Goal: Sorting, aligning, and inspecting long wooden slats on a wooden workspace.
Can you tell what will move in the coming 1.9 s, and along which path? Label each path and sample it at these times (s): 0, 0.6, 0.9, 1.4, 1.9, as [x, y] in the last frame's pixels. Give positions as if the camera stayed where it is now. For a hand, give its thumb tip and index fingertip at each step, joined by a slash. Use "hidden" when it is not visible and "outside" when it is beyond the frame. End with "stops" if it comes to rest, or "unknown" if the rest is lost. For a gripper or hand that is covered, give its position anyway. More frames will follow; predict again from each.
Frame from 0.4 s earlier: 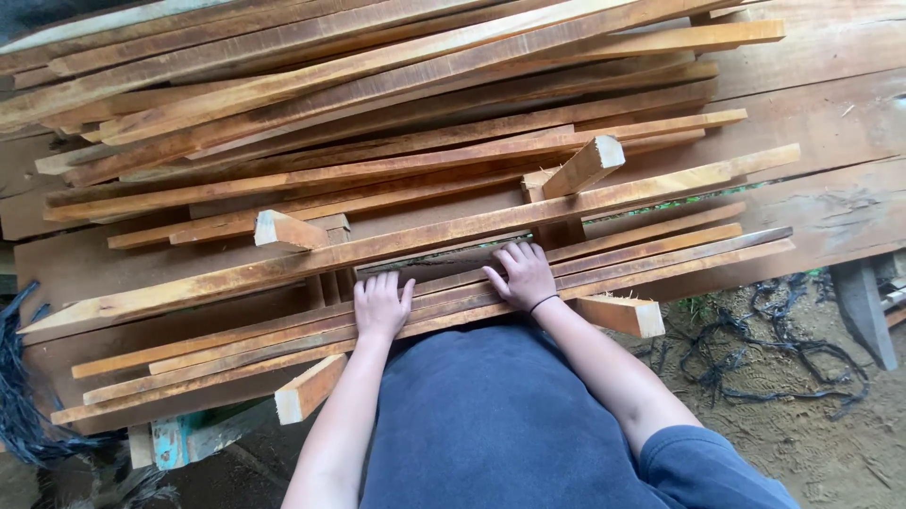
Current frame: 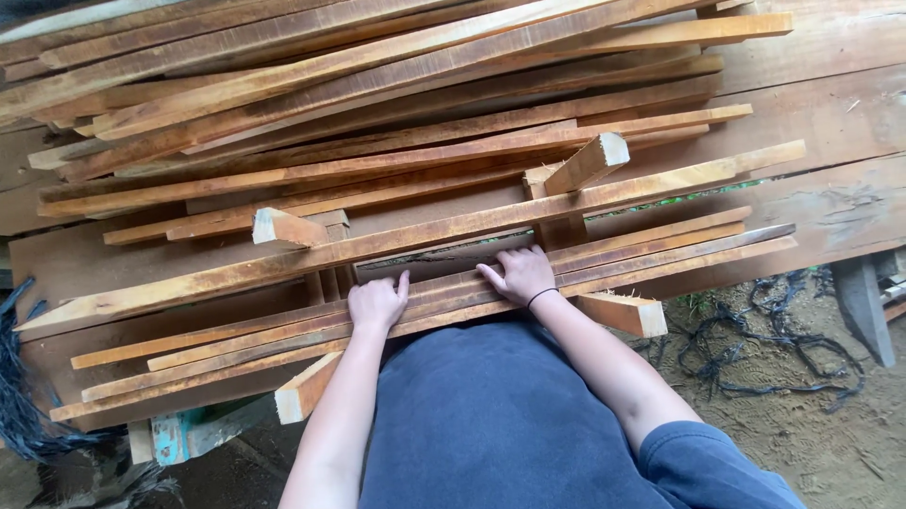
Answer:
long pale wooden slat: [422, 233] [422, 233] [422, 233] [441, 235] [442, 322]
left hand: [406, 276]/[391, 295] [404, 283]/[393, 288] [403, 279]/[391, 292] [408, 259]/[396, 233] [412, 352]/[407, 318]
right hand: [482, 269]/[501, 264] [485, 264]/[501, 262] [480, 264]/[502, 267] [498, 243]/[506, 210] [522, 316]/[522, 287]

